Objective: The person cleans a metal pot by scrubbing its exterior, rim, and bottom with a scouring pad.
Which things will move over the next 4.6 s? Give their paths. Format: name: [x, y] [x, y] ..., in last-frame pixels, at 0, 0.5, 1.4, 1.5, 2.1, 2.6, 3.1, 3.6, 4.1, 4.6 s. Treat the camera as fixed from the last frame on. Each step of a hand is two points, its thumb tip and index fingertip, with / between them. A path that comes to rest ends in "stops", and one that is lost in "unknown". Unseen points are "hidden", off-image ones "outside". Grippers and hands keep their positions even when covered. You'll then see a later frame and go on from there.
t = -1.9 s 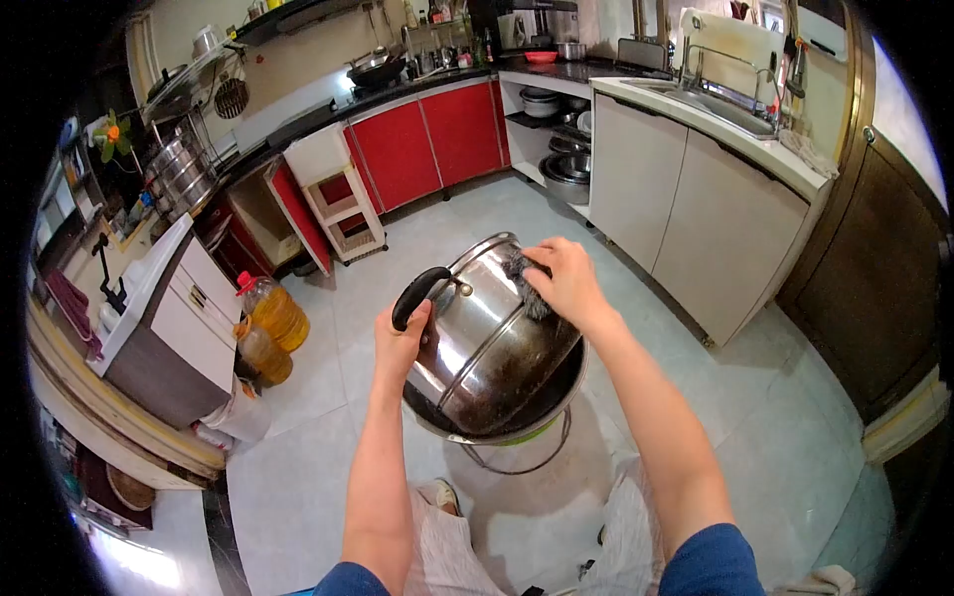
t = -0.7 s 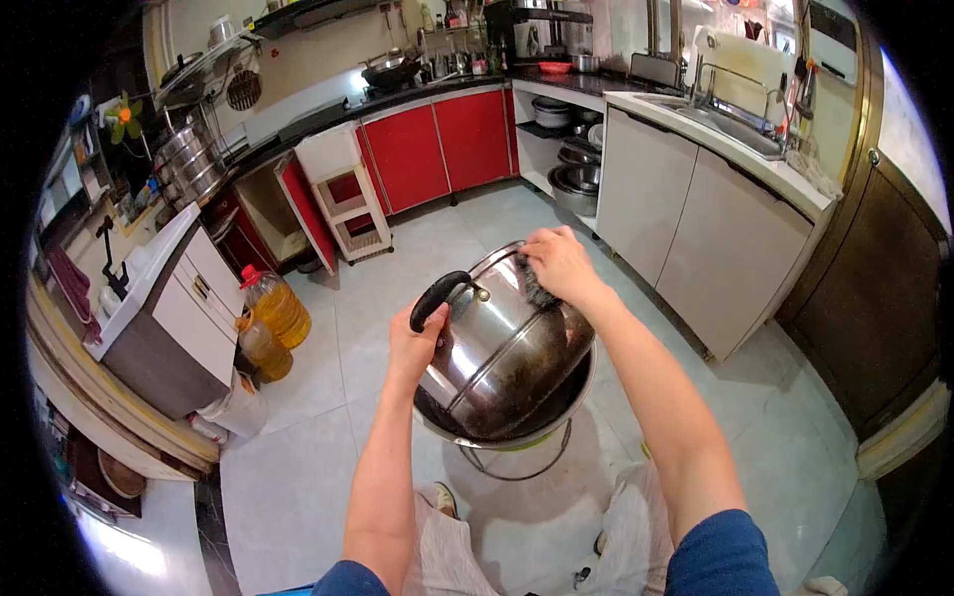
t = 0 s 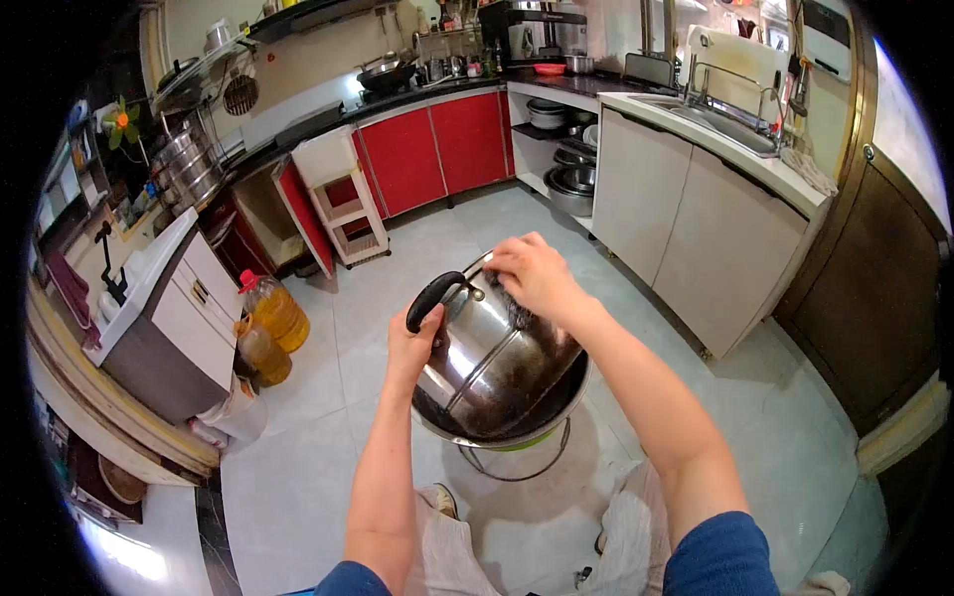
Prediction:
steel wool scouring pad: [516, 307] [495, 317] [500, 305] [504, 302] [491, 282] [496, 283] [568, 293] [484, 386] [541, 349] [539, 318]
right hand: [505, 276]/[491, 266] [476, 283]/[466, 277] [480, 280]/[465, 282] [481, 276]/[464, 278] [465, 255]/[449, 251] [463, 274]/[455, 270] [563, 275]/[571, 268] [483, 392]/[476, 382] [534, 352]/[540, 332] [541, 322]/[543, 307]

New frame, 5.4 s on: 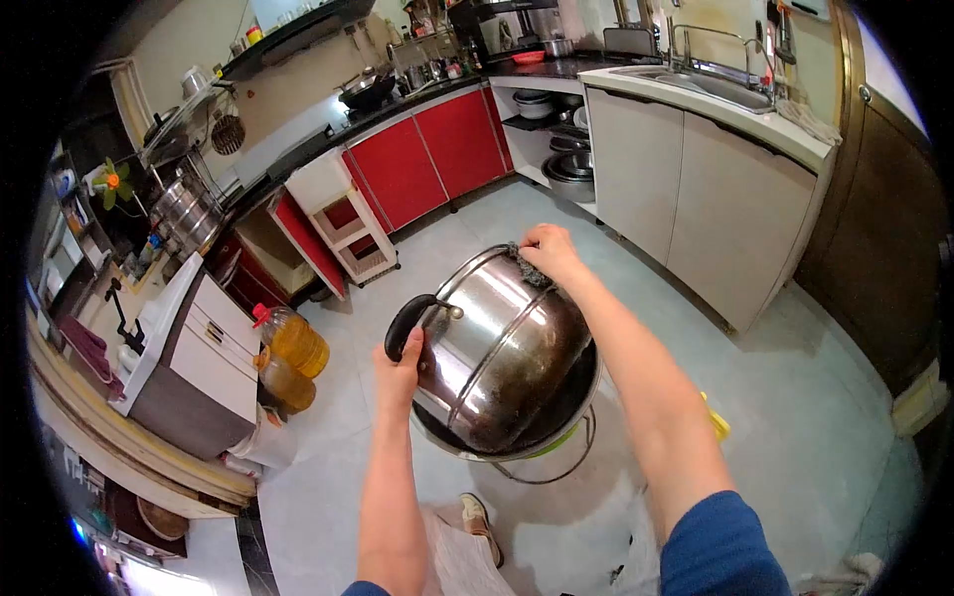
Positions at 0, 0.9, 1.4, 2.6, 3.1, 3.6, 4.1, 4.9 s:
steel wool scouring pad: [529, 268] [516, 271] hidden [500, 283] [481, 289] [489, 283] [490, 254] [489, 257]
right hand: [517, 251]/[518, 247] [508, 251]/[508, 249] [466, 274]/[466, 273] [490, 255]/[490, 256] [480, 279]/[473, 278] [496, 284]/[483, 281] [481, 302]/[473, 294] [479, 302]/[467, 293]

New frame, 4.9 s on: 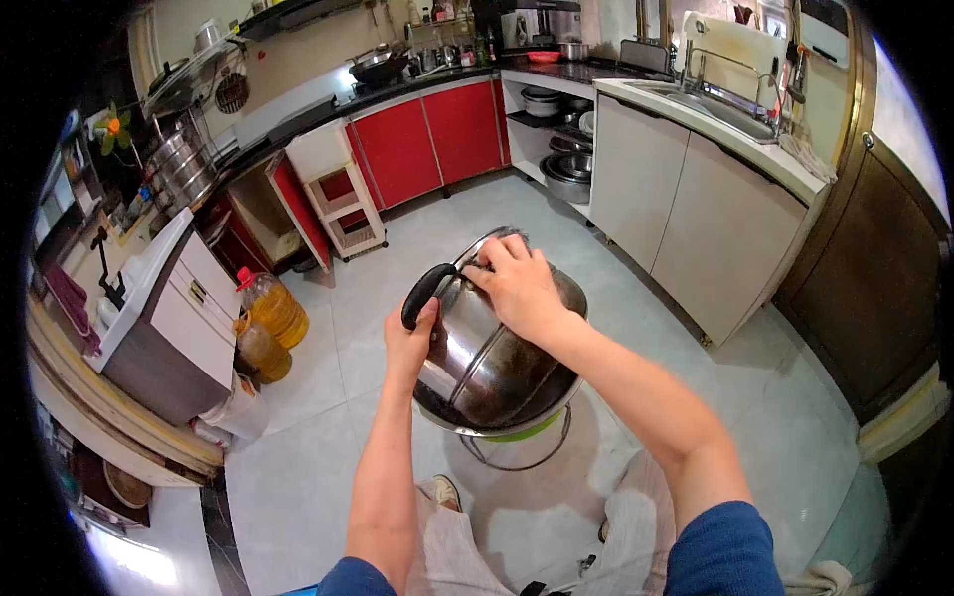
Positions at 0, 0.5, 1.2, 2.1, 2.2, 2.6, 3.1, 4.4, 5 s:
steel pot with black handle: [496, 331] [495, 329] [507, 322] [504, 327] [502, 328] [503, 325] [497, 331] [476, 322] [484, 325]
steel wool scouring pad: [504, 240] [502, 241] [551, 272] [573, 289] [583, 307] [586, 329] [594, 348] [588, 353] [552, 316]
left hand: [433, 300]/[432, 309] [433, 300]/[431, 311] [429, 298]/[428, 311] [431, 296]/[432, 305] [429, 294]/[430, 304] [429, 294]/[432, 306] [433, 293]/[433, 306] [374, 330]/[391, 330] [391, 340]/[408, 339]
right hand: [490, 281]/[477, 271] [497, 277]/[477, 265] [538, 259]/[526, 257] [571, 276]/[565, 268] [585, 291]/[581, 284] [588, 318]/[596, 310] [591, 323]/[586, 325] [584, 330]/[585, 319] [536, 309]/[550, 286]

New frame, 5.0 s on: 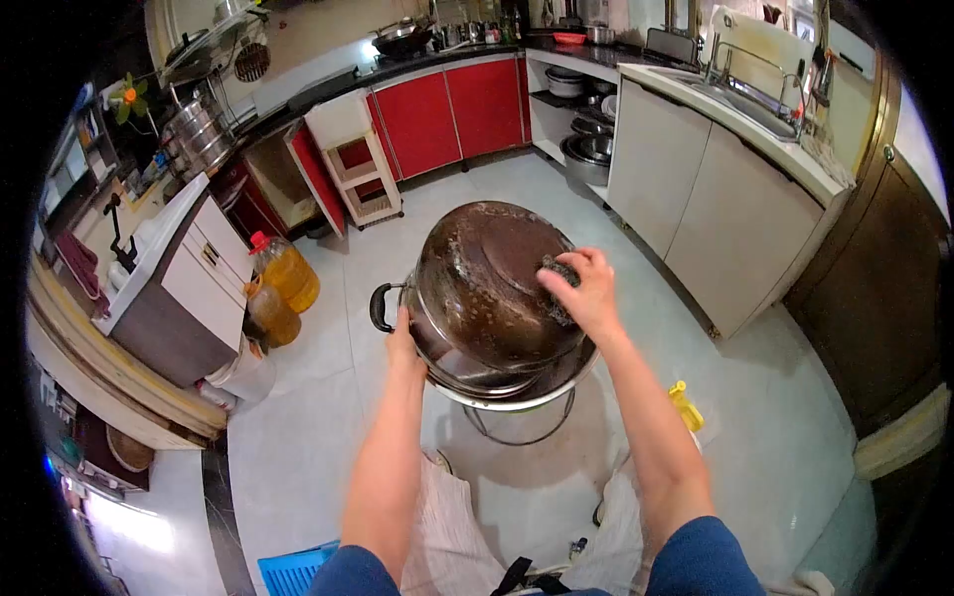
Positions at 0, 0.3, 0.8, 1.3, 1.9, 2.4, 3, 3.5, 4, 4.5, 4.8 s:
steel wool scouring pad: [560, 289] [496, 269] [525, 284] [456, 239] [450, 280] [503, 306] [519, 314] [536, 332] [490, 315] [464, 293] [519, 295]
left hand: [400, 304]/[417, 304] [402, 306]/[418, 309] [406, 308]/[419, 315] [408, 311]/[424, 319] [413, 310]/[429, 318] [418, 308]/[432, 316] [420, 308]/[434, 313] [423, 309]/[436, 315] [424, 312]/[432, 315] [422, 321]/[431, 322] [431, 325]/[434, 327]
right hand: [545, 280]/[561, 259] [488, 267]/[481, 248] [523, 281]/[523, 264] [456, 242]/[454, 222] [449, 274]/[437, 266] [512, 333]/[500, 329] [525, 335]/[516, 330] [533, 341]/[527, 337] [495, 317]/[489, 310] [465, 287]/[458, 277] [527, 266]/[529, 258]

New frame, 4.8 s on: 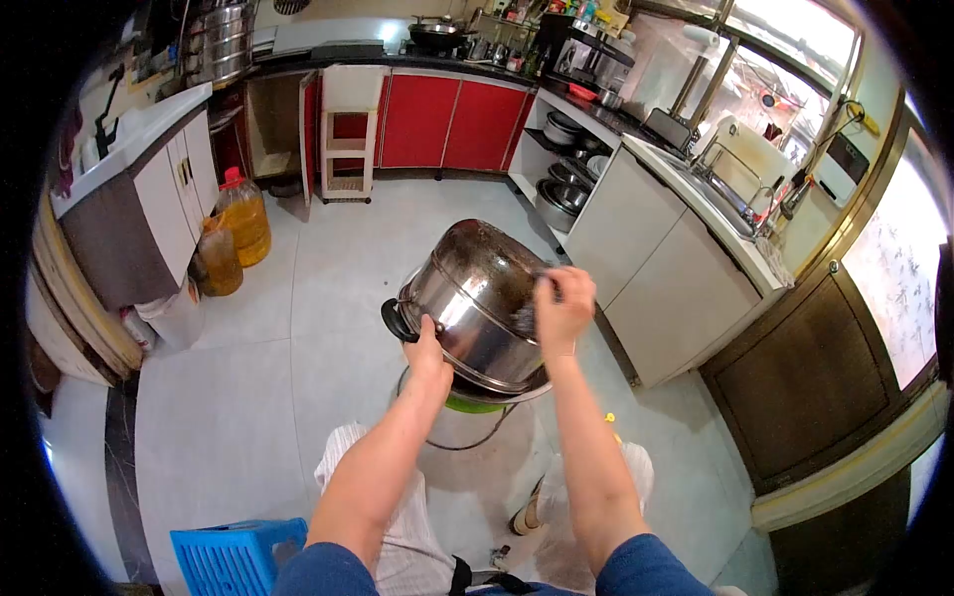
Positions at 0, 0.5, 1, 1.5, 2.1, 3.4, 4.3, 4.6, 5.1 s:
steel wool scouring pad: [532, 305] [529, 299] [517, 273] [462, 248] [467, 254] [471, 264] [493, 275] [472, 253] [473, 266]
right hand: [545, 283]/[551, 277] [545, 271]/[549, 266] [510, 267]/[511, 256] [464, 248]/[460, 237] [466, 246]/[465, 233] [472, 249]/[467, 243] [492, 274]/[488, 266] [470, 249]/[465, 244] [462, 235]/[458, 229]

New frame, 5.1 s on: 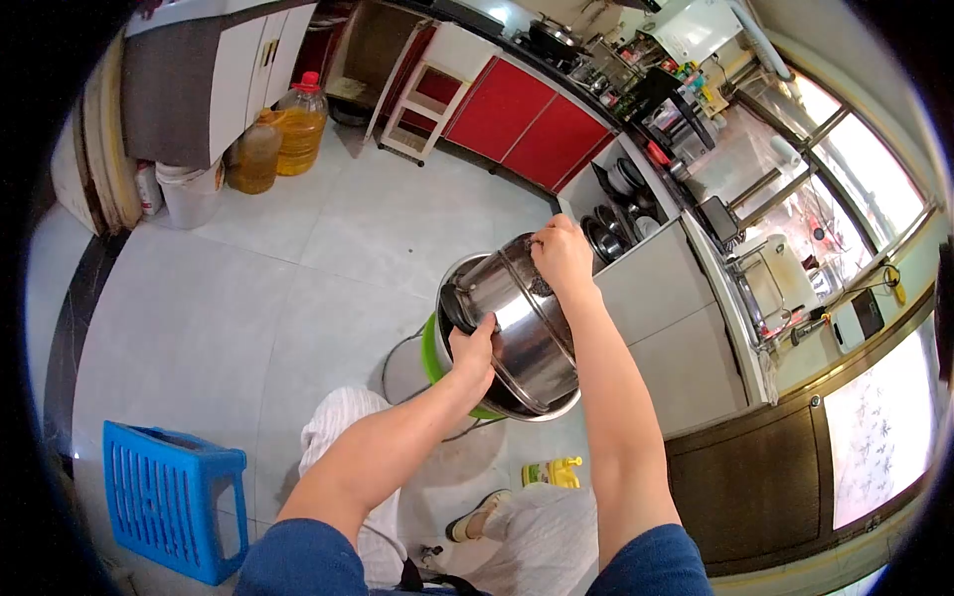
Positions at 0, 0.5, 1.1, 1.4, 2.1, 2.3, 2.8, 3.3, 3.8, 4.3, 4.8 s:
steel wool scouring pad: [538, 280] [540, 271] [537, 262] [555, 289] [588, 314] [585, 308] [599, 334] [590, 322] [573, 279] [557, 270] [567, 294]
right hand: [540, 247]/[539, 240] [541, 261]/[539, 256] [538, 264]/[536, 259] [552, 291]/[552, 273] [578, 315]/[581, 298] [579, 292]/[583, 280] [599, 314]/[605, 302] [589, 293]/[593, 285] [569, 257]/[572, 250] [548, 242]/[553, 235] [561, 282]/[563, 274]

